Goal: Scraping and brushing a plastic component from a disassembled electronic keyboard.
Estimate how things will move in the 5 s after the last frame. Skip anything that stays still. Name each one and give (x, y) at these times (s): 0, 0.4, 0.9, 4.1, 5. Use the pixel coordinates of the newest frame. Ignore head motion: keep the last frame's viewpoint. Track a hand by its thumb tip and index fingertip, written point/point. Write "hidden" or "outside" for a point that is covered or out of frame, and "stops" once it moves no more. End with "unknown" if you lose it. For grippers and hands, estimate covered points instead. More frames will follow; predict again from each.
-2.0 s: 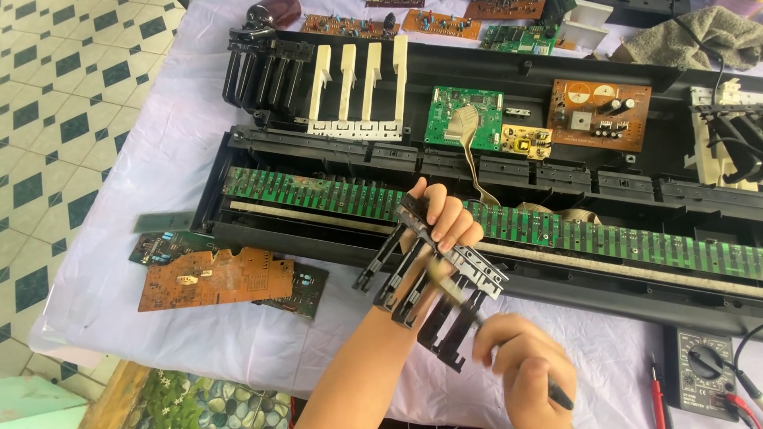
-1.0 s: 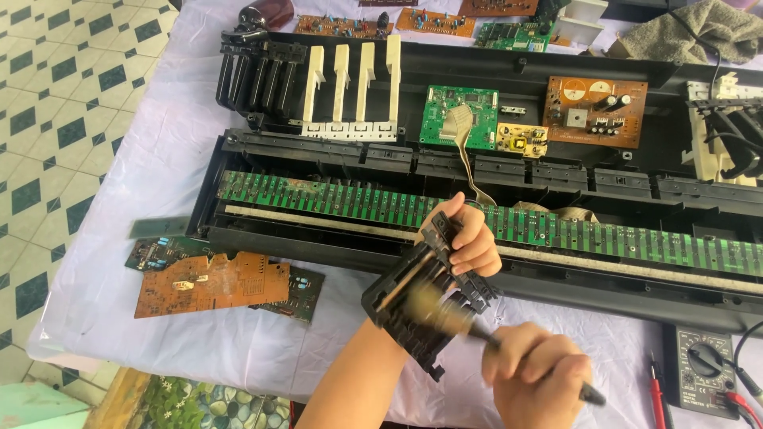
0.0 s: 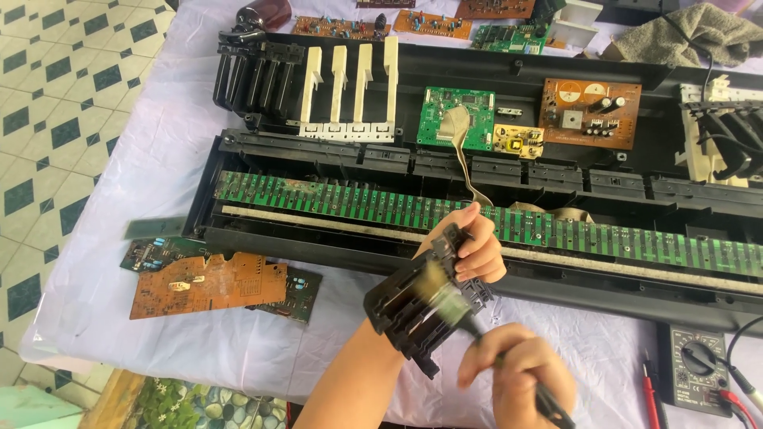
black-handled paintbrush: (489, 343) (482, 334) (508, 329) (584, 406) (553, 343)
left hand: (475, 202)/(455, 253) (462, 206)/(450, 252) (461, 203)/(455, 241) (431, 185)/(430, 229) (431, 191)/(430, 233)
right hand: (521, 372)/(508, 382) (495, 373)/(486, 383) (512, 350)/(503, 373) (748, 424)/outside (613, 353)/(576, 348)

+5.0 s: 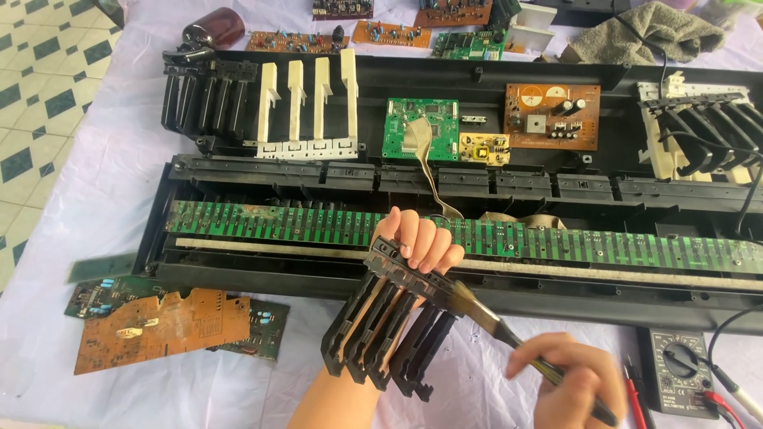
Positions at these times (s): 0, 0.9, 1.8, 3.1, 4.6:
black-handled paintbrush: (531, 355) (499, 343) (468, 336) (443, 345) (416, 381)
left hand: (397, 209)/(399, 253) (402, 212)/(399, 253) (428, 222)/(420, 260) (419, 212)/(409, 256) (428, 227)/(413, 268)
right hand: (589, 362)/(553, 359) (575, 361)/(543, 348) (520, 376)/(512, 359) (437, 416)/(432, 408) (429, 428)/(430, 424)

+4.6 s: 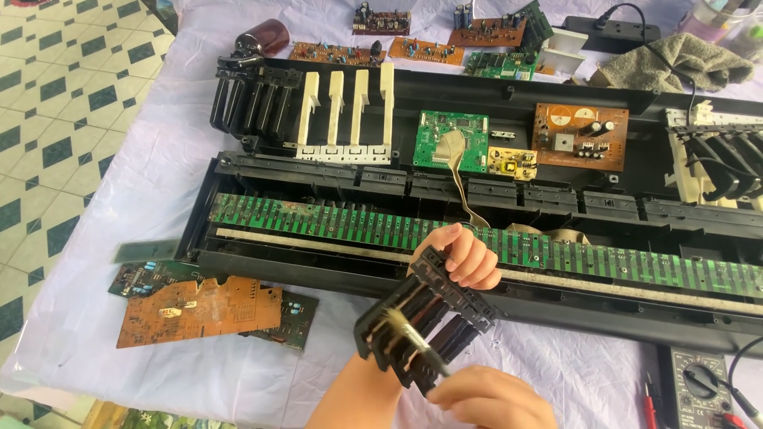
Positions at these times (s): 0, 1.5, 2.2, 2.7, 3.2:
black-handled paintbrush: (445, 372) (490, 428) (476, 357) (458, 388) (467, 396)
left hand: (459, 229)/(442, 267) (438, 220)/(429, 260) (450, 223)/(437, 261) stops
right hand: (457, 416)/(457, 413) outside (480, 411)/(475, 416) (467, 413)/(475, 419) (478, 418)/(486, 427)

